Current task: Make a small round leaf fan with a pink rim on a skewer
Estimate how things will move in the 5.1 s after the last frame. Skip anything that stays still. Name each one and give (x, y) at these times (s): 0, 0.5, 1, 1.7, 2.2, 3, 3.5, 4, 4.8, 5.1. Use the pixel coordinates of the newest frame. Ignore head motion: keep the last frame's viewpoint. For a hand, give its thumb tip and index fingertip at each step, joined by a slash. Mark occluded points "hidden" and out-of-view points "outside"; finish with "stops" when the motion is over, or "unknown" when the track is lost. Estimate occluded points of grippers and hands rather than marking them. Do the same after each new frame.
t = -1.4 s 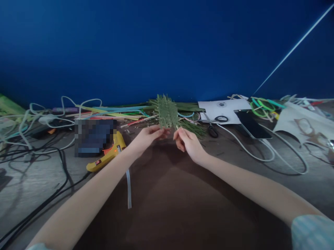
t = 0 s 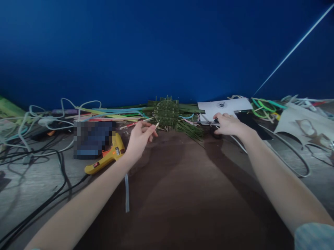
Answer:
woven green leaf fan on a skewer: (166, 114) (166, 114) (160, 108) (171, 113) (171, 113) (172, 115) (172, 116) (172, 118) (172, 122) (171, 122)
black-handled scissors: (211, 124) (215, 119) (202, 112) (193, 118) (193, 118) (193, 119) (193, 119) (192, 120) stops
left hand: (156, 126)/(151, 127) (160, 128)/(156, 130) (152, 123)/(154, 129) (161, 130)/(160, 133) (162, 131)/(160, 133) (161, 131)/(159, 135) (159, 130)/(157, 135) (159, 132)/(157, 137) (156, 132)/(154, 139) (154, 132)/(152, 139)
right hand: (215, 132)/(213, 119) (220, 125)/(214, 118) (200, 122)/(197, 116) (186, 126)/(189, 129) (184, 128)/(189, 128) (186, 129)/(191, 129) (186, 129)/(191, 129) (186, 129)/(192, 131) (185, 132)/(193, 132) (184, 132)/(192, 133)

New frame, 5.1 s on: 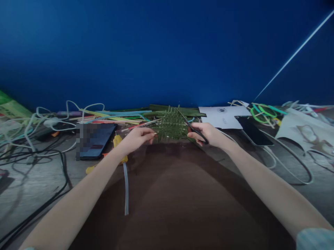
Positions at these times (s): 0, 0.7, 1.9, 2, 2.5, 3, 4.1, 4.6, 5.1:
woven green leaf fan on a skewer: (172, 126) (173, 128) (171, 131) (171, 131) (171, 133) (162, 119) (165, 133) (168, 139) (170, 146)
black-handled scissors: (190, 126) (190, 128) (191, 131) (191, 131) (194, 133) (192, 127) (198, 143) (194, 154) (193, 158)
left hand: (155, 135)/(153, 142) (156, 136)/(151, 144) (153, 135)/(149, 143) (153, 135)/(149, 143) (152, 136)/(148, 144) (147, 129)/(146, 130) (146, 128)/(148, 129) (149, 131)/(152, 131) (153, 135)/(156, 135)
right hand: (185, 136)/(192, 136) (185, 136)/(193, 137) (184, 140)/(196, 139) (185, 140)/(195, 139) (192, 138)/(198, 141) (190, 133)/(193, 135) (198, 154)/(202, 155) (197, 167)/(199, 164) (196, 173)/(198, 169)

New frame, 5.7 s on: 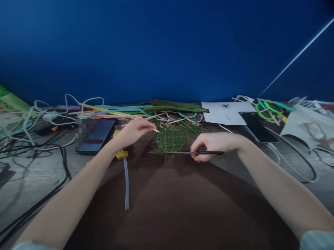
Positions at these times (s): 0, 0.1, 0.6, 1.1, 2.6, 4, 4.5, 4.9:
woven green leaf fan on a skewer: (171, 140) (171, 140) (171, 138) (170, 134) (173, 132) (174, 129) (174, 128) (174, 126)
black-handled scissors: (193, 153) (193, 153) (193, 151) (192, 148) (191, 146) (190, 144) stops
right hand: (198, 161)/(199, 164) (199, 161)/(199, 164) (196, 159)/(198, 161) (194, 157)/(199, 158) (191, 154)/(196, 156) (191, 152)/(197, 154) (190, 151)/(196, 153) (188, 149)/(196, 152)

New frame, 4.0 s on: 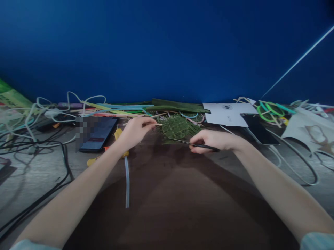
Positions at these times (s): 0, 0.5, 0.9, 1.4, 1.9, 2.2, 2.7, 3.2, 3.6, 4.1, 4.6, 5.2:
woven green leaf fan on a skewer: (175, 128) (175, 128) (176, 126) (176, 126) (178, 124) (177, 124) (178, 123) (175, 120) (176, 122) (179, 123) stops
left hand: (154, 125)/(156, 126) (154, 125)/(156, 127) (154, 125)/(157, 128) (156, 127)/(158, 129) (158, 128)/(159, 130) (158, 128)/(159, 130) (159, 129)/(160, 131) (156, 127)/(157, 129) (157, 128)/(158, 130) (161, 130)/(161, 132) stops
right hand: (192, 152)/(198, 154) (192, 151)/(197, 153) (190, 149)/(198, 152) (190, 148)/(197, 151) (190, 148)/(195, 151) (191, 147)/(196, 150) (190, 147)/(196, 149) (192, 148)/(197, 150) (191, 146)/(196, 148) (190, 146)/(195, 148) (190, 145)/(196, 147) (190, 144)/(195, 146)

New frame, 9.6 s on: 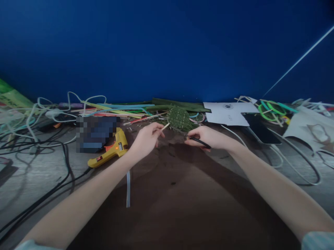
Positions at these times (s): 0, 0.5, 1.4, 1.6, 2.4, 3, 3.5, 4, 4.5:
woven green leaf fan on a skewer: (178, 118) (178, 118) (178, 119) (171, 114) (171, 114) (177, 117) stops
black-handled scissors: (188, 136) (188, 136) (187, 138) (187, 137) (198, 122) (196, 122) stops
left hand: (160, 132)/(164, 132) (160, 132)/(164, 132) (159, 132)/(163, 133) (154, 128)/(158, 128) (150, 121)/(152, 122) (154, 124)/(156, 124) stops
right hand: (185, 145)/(196, 146) (186, 143)/(197, 146) (185, 145)/(196, 147) (185, 146)/(195, 147) (195, 129)/(199, 131) stops

